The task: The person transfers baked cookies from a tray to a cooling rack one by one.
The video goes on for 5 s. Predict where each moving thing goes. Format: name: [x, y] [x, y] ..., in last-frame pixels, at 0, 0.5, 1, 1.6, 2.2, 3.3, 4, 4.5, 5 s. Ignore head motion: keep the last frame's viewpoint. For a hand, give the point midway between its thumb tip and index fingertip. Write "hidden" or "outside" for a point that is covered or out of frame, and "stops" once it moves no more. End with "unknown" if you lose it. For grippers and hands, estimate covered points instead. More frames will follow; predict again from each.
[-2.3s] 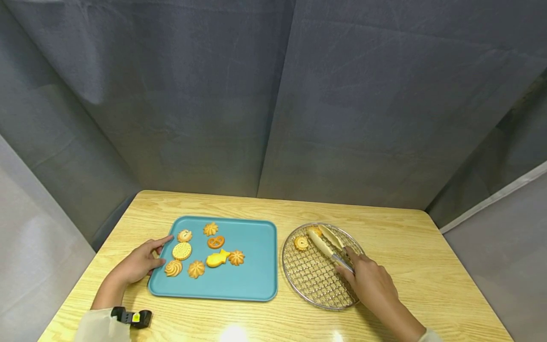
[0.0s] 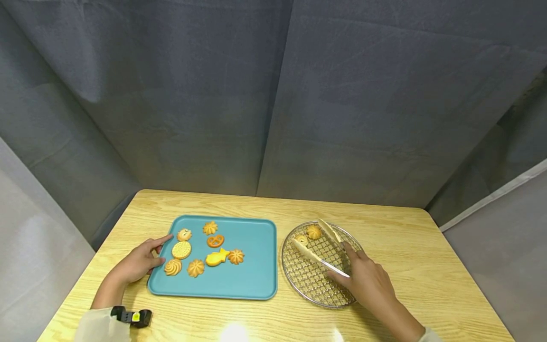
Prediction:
cream-tipped metal tongs: [331, 252] [322, 256] [309, 260] [296, 264] [290, 267] [274, 265] [269, 263] stops
flower-shaped cookie: [236, 256] [236, 256] [236, 256] [236, 256] [236, 256] [236, 256] [239, 251] [241, 247] [238, 252]
right hand: [341, 254] [333, 256] [322, 259] [309, 264] [301, 267] [287, 264] [282, 262] stops

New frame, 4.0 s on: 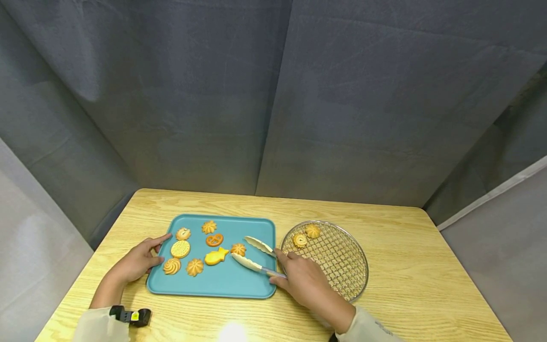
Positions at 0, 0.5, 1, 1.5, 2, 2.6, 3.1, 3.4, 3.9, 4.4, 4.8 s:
cream-tipped metal tongs: [268, 261] [270, 260] [269, 259] [263, 262] [266, 263] [277, 264] [291, 264] [302, 263] [317, 267] [322, 273] [326, 273]
flower-shaped cookie: [238, 250] [240, 246] [237, 251] [239, 251] [240, 251] [250, 250] [263, 249] [274, 249] [290, 249] [296, 253] [291, 260]
right hand: [281, 261] [281, 259] [280, 259] [276, 263] [279, 263] [289, 265] [302, 266] [312, 267] [327, 270] [332, 273] [335, 274]

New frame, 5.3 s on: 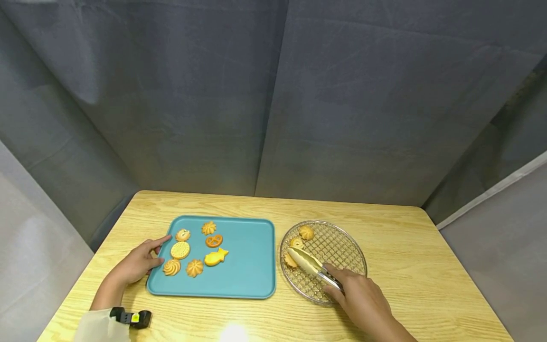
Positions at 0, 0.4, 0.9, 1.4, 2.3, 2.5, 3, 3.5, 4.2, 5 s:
cream-tipped metal tongs: [320, 271] [315, 269] [309, 271] [309, 272] [314, 279] [320, 277] [321, 275] [319, 281] [300, 275] [279, 272]
flower-shaped cookie: [291, 260] [291, 260] [291, 260] [291, 260] [294, 263] [299, 266] [303, 267] stops
right hand: [330, 272] [325, 273] [319, 273] [320, 275] [325, 282] [330, 279] [332, 277] [330, 279] [311, 274] [291, 272]

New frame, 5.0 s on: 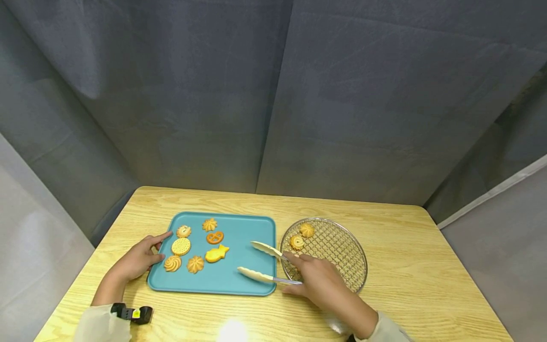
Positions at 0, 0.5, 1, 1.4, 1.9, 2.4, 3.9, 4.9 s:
cream-tipped metal tongs: [279, 268] [268, 267] [259, 266] [251, 263] [247, 261] [251, 263] [274, 265] [302, 258]
yellow fish-shaped cookie: [216, 254] [216, 254] [216, 254] [216, 254] [217, 253] [220, 255] [243, 254] [271, 242]
right hand: [291, 268] [281, 266] [271, 265] [264, 263] [261, 260] [264, 262] [287, 265] [313, 259]

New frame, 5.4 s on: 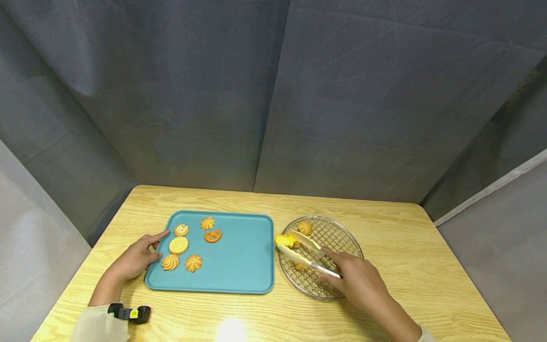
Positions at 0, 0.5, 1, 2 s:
cream-tipped metal tongs: [316, 257] [335, 259] [345, 259] [340, 258]
yellow fish-shaped cookie: [285, 240] [304, 241] [316, 242] [315, 245]
right hand: [326, 259] [344, 261] [354, 263] [348, 260]

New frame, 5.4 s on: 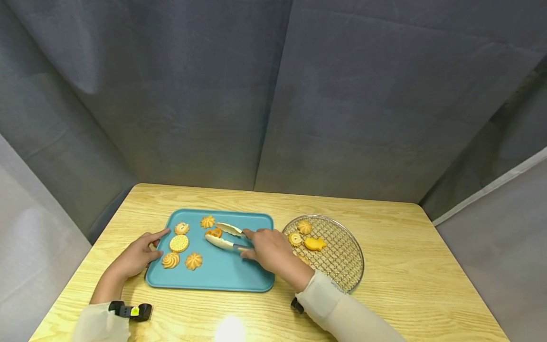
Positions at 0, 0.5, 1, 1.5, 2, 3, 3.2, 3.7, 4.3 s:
cream-tipped metal tongs: [238, 240] [241, 239] [253, 235] [267, 234] [279, 236] [312, 238] [320, 238] [338, 237] [346, 242]
pretzel-shaped cookie: [215, 233] [216, 232] [228, 227] [241, 224] [253, 223] [286, 222] [293, 221] [313, 219] [324, 223]
right hand: [251, 240] [254, 240] [265, 237] [278, 236] [291, 239] [321, 241] [327, 241] [346, 239] [355, 242]

